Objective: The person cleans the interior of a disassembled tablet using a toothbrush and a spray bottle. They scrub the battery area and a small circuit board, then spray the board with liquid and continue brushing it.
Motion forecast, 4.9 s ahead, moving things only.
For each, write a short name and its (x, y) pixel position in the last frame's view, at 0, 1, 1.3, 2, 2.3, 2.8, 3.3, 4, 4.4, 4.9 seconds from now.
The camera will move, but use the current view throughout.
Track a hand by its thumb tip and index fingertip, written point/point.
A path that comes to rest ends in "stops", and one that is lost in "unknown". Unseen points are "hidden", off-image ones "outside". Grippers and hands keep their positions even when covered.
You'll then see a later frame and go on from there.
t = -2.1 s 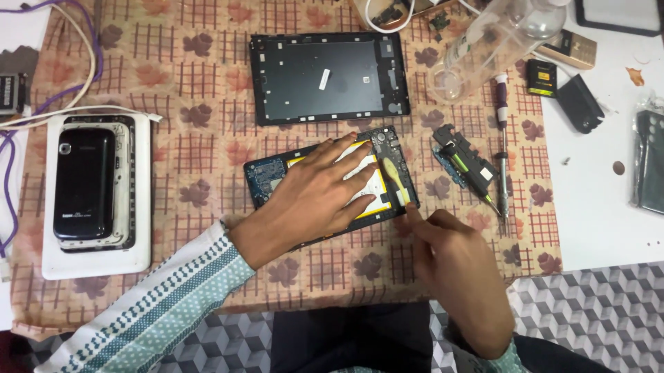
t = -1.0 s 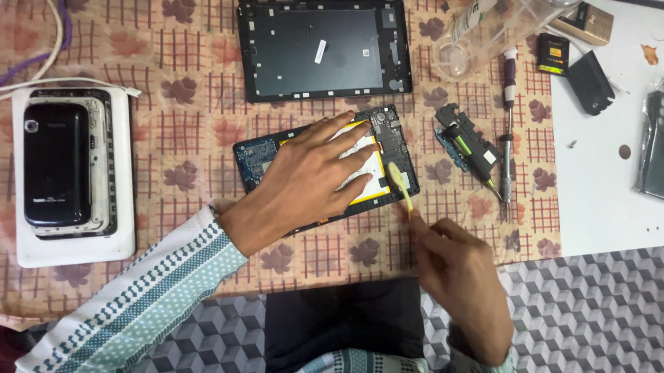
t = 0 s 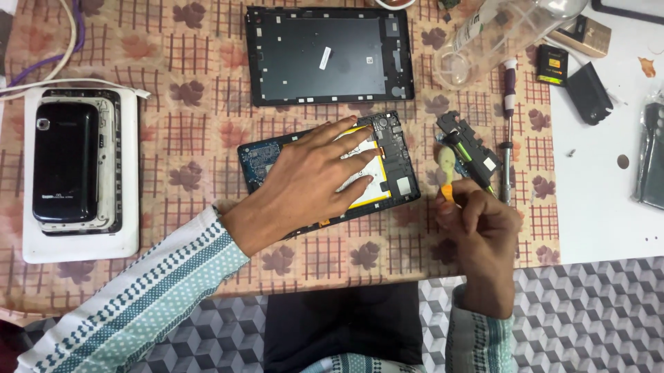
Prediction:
yellow toothbrush: (447, 191) (476, 216) (492, 216) (431, 223) (422, 215) (446, 211) (438, 214) (426, 205) (427, 203) (420, 202)
left hand: (367, 180)/(369, 154) (362, 220)/(364, 147) (346, 225)/(356, 151) (362, 218)/(354, 149) (361, 217)/(355, 150) (362, 216)/(354, 152) (361, 232)/(355, 151) stops
right hand: (442, 209)/(469, 228) (468, 239)/(478, 198) (469, 235)/(522, 205) (442, 228)/(439, 212) (437, 218)/(436, 205) (448, 215)/(451, 199) (451, 220)/(446, 206) (440, 208)/(434, 198) stops

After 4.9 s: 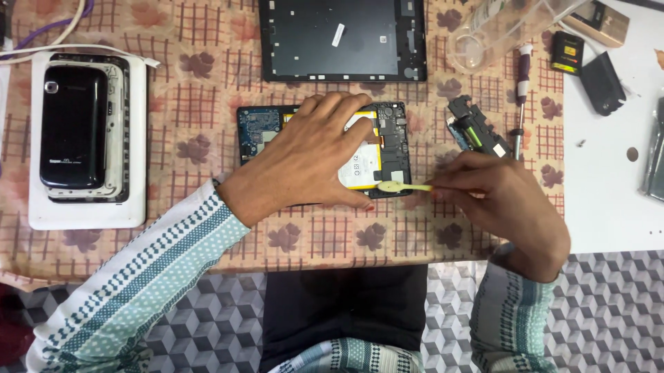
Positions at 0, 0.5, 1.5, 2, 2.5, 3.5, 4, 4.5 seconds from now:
yellow toothbrush: (427, 188) (435, 190) (409, 192) (399, 221) (398, 222) (408, 195) (395, 207) (419, 196)
right hand: (451, 192)/(444, 184) (452, 193)/(445, 184) (416, 210)/(415, 203) (396, 237)/(398, 226) (390, 235)/(393, 225) (405, 217)/(402, 195) (398, 223)/(398, 205) (417, 218)/(418, 193)

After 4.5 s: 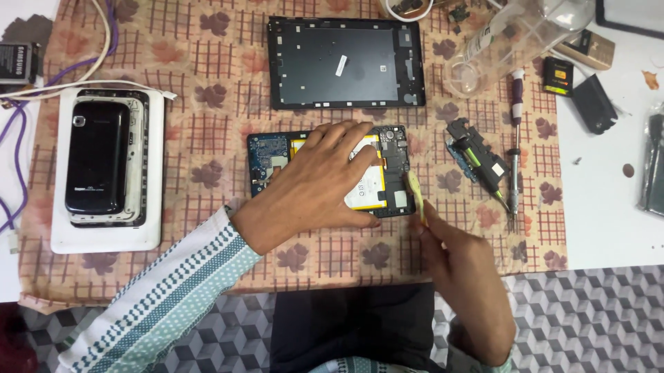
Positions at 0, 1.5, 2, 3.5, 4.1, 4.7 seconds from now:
yellow toothbrush: (422, 216) (410, 218) (417, 225) (443, 227) (435, 220) (409, 193)
right hand: (421, 237)/(421, 212) (422, 270)/(420, 215) (426, 263)/(422, 211) (453, 239)/(446, 219) (442, 247)/(438, 221) (420, 222)/(415, 185)

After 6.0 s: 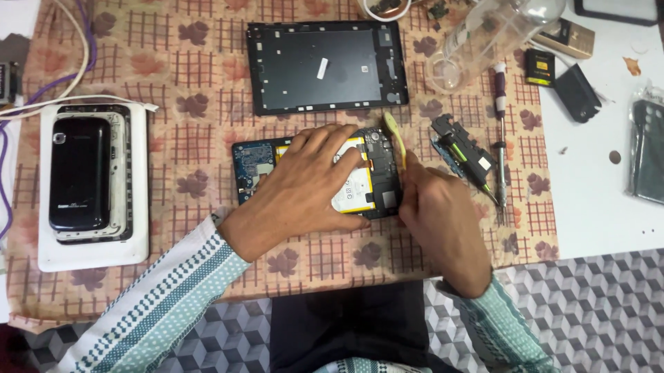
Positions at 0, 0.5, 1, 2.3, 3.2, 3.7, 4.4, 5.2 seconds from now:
yellow toothbrush: (404, 159) (480, 195) (531, 191) (517, 206) (405, 193) (385, 195) (385, 199) (369, 225)
small blue circuit board: (447, 160) (457, 164) (468, 168) (373, 142) (358, 147) (366, 165) (369, 170) (359, 173)
green and black screwdriver: (469, 169) (469, 169) (499, 168) (477, 169) stops
left hand: (358, 228)/(354, 160) (369, 206)/(358, 163) (419, 194)/(443, 169) (361, 131)/(354, 125) (350, 155)/(354, 119) (357, 161)/(365, 138) (360, 164)/(367, 136) (355, 164)/(362, 146)
right hand: (410, 186)/(404, 161) (458, 205)/(458, 184) (480, 196)/(481, 178) (461, 212)/(471, 192) (401, 211)/(394, 188) (387, 216)/(386, 193) (370, 216)/(373, 187) (366, 222)/(370, 197)

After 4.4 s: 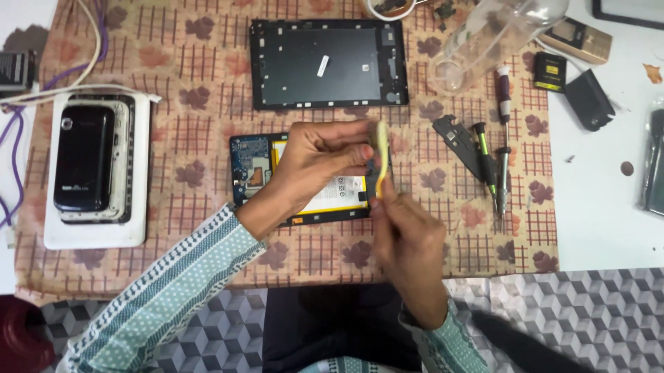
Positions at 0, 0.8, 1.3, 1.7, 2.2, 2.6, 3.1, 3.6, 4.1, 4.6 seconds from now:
yellow toothbrush: (381, 180) (363, 202) (369, 188) (425, 183) (464, 203) stops
small blue circuit board: (372, 157) (364, 159) (366, 163) (344, 128) (311, 94) (260, 53) (261, 51) (277, 66) (273, 69) (207, 78)
clear spray bottle: (494, 41) (494, 41) (494, 41) (494, 41) (494, 17) (416, 66) (356, 131) (354, 145) (358, 153) (346, 150)
left hand: (366, 154)/(374, 127) (360, 153)/(369, 136) (358, 154)/(368, 138) (338, 125)/(346, 91) (306, 87)/(314, 60) (252, 49)/(260, 18) (252, 51)/(258, 18) (269, 72)/(274, 15) (268, 81)/(274, 24) (217, 71)/(227, 46)
right hand: (374, 205)/(377, 176) (369, 211)/(373, 184) (367, 206)/(371, 181) (420, 203)/(430, 177) (463, 48)/outside (381, 73)/outside (320, 145)/(362, 42) (317, 157)/(338, 55) (319, 155)/(346, 66) (314, 169)/(322, 55)

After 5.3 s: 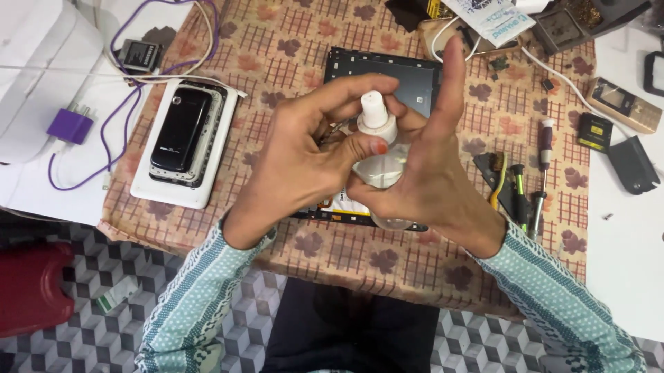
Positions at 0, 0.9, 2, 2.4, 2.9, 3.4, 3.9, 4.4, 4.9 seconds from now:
small blue circuit board: hidden (328, 116) (303, 123) (294, 120) (303, 123) (311, 126) (323, 72) (340, 87) (344, 87)
clear spray bottle: (382, 161) (390, 146) (372, 166) (371, 168) (369, 170) (369, 176) (386, 161) (391, 162) (393, 157)
left hand: (385, 142)/(392, 83) (396, 153)/(359, 72) (364, 131)/(342, 54) (365, 149)/(316, 33) (369, 153)/(315, 45) (371, 160)/(345, 52) (297, 41)/(327, 56) (316, 54)/(360, 59) (322, 57)/(369, 60)
right hand: (353, 172)/(453, 38) (356, 163)/(462, 44) (343, 177)/(426, 62) (336, 182)/(419, 74) (340, 177)/(428, 82) (341, 191)/(367, 99) (360, 164)/(377, 71) (363, 156)/(376, 84) (362, 149)/(375, 75)

